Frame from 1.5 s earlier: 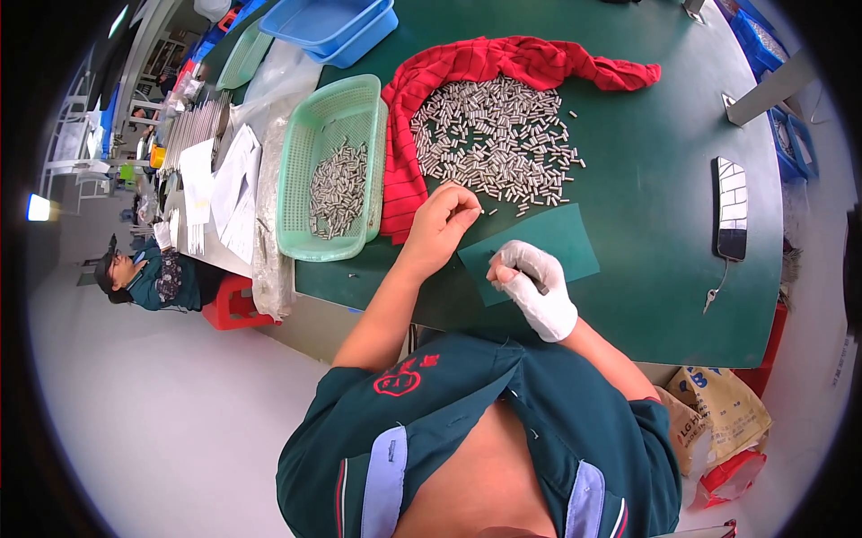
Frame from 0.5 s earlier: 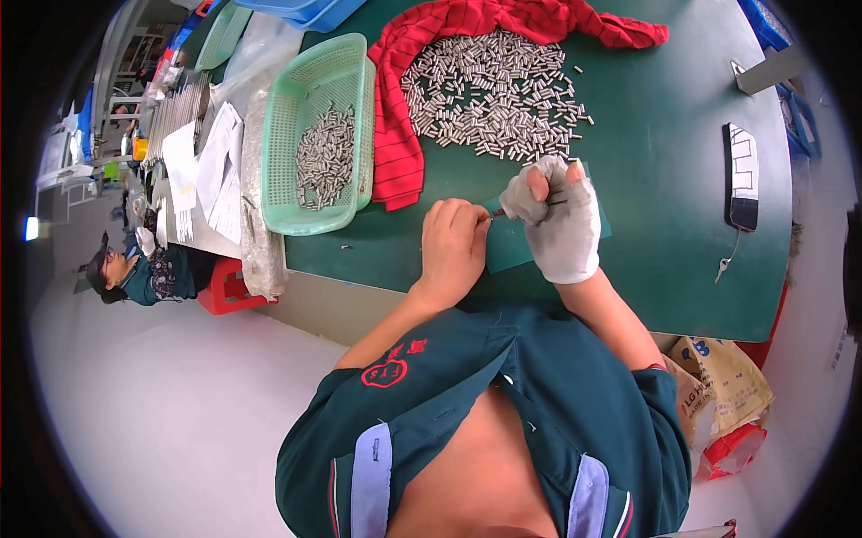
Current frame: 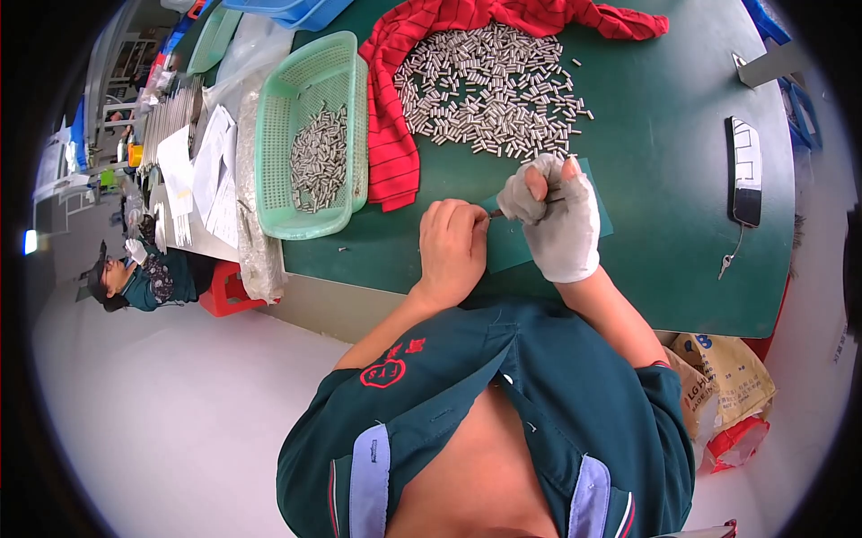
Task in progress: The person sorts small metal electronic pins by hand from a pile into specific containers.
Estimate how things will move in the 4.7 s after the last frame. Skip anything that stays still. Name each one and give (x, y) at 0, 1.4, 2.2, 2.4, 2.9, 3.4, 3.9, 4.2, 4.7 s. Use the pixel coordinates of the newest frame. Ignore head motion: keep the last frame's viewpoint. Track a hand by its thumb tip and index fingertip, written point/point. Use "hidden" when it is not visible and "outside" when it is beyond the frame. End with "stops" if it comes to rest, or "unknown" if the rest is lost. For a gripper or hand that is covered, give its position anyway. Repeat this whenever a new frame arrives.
small silver metal pin: (488, 217) (488, 217) (475, 213) (471, 212) (460, 209) (462, 210) (449, 212) hidden hidden
thin dark metal hand tool: (535, 204) (535, 205) (525, 213) (526, 210) (518, 234) (512, 248) (517, 240) (524, 240) (527, 237)
left hand: (480, 220)/(478, 218) (481, 222)/(479, 220) (487, 226)/(485, 223) (484, 220)/(482, 217) (458, 212)/(453, 209) (461, 215)/(459, 208) (445, 213)/(440, 211) (355, 180)/(349, 175) (473, 157)/(469, 151)
right hand: (572, 155)/(545, 199) (565, 157)/(542, 197) (546, 170)/(535, 214) (557, 165)/(538, 212) (541, 225)/(510, 224) (503, 253)/(473, 211) (540, 241)/(486, 209) (548, 241)/(491, 215) (548, 232)/(497, 218)

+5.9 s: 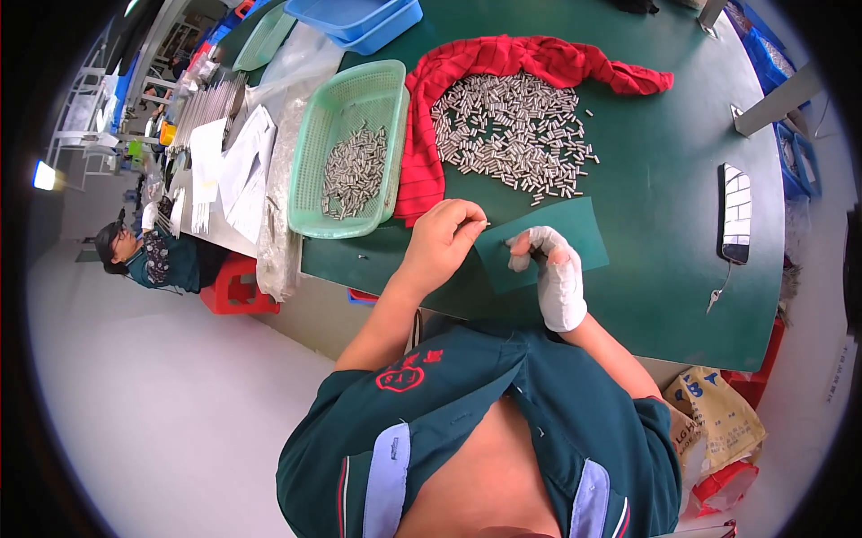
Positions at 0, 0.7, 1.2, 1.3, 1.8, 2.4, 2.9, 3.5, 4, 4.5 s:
small silver metal pin: (485, 223) (498, 245) (502, 245) (501, 245) (501, 246) (502, 246) (497, 241) (491, 235) (473, 234) (479, 231)
thin dark metal hand tool: (532, 253) (547, 237) (545, 232) (544, 231) (542, 232) (542, 230) (538, 233) (530, 253) (526, 263) (523, 261)
left hand: (482, 225)/(478, 219) (494, 247)/(493, 239) (493, 246)/(495, 240) (492, 248)/(495, 241) (492, 249)/(495, 242) (491, 249)/(494, 242) (494, 251)/(495, 245) (486, 235)/(481, 233) (468, 234)/(465, 232) (474, 232)/(472, 229)
right hand: (565, 249)/(519, 251) (584, 208)/(546, 233) (583, 195)/(555, 232) (578, 192)/(550, 231) (573, 193)/(549, 229) (570, 191)/(547, 229) (573, 197)/(546, 238) (566, 241)/(533, 260) (550, 270)/(519, 271) (544, 266)/(497, 232)

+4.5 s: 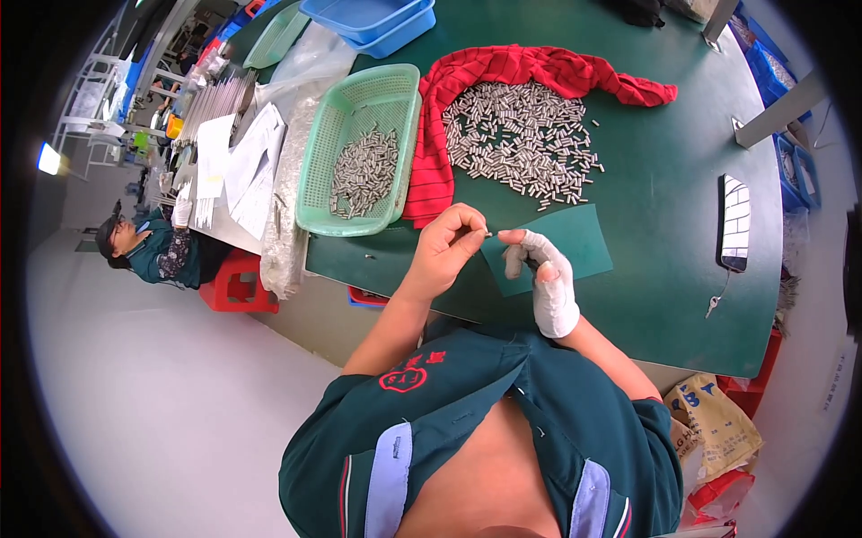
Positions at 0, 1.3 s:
left hand: (483, 235)/(480, 233) (499, 189)/(498, 183)

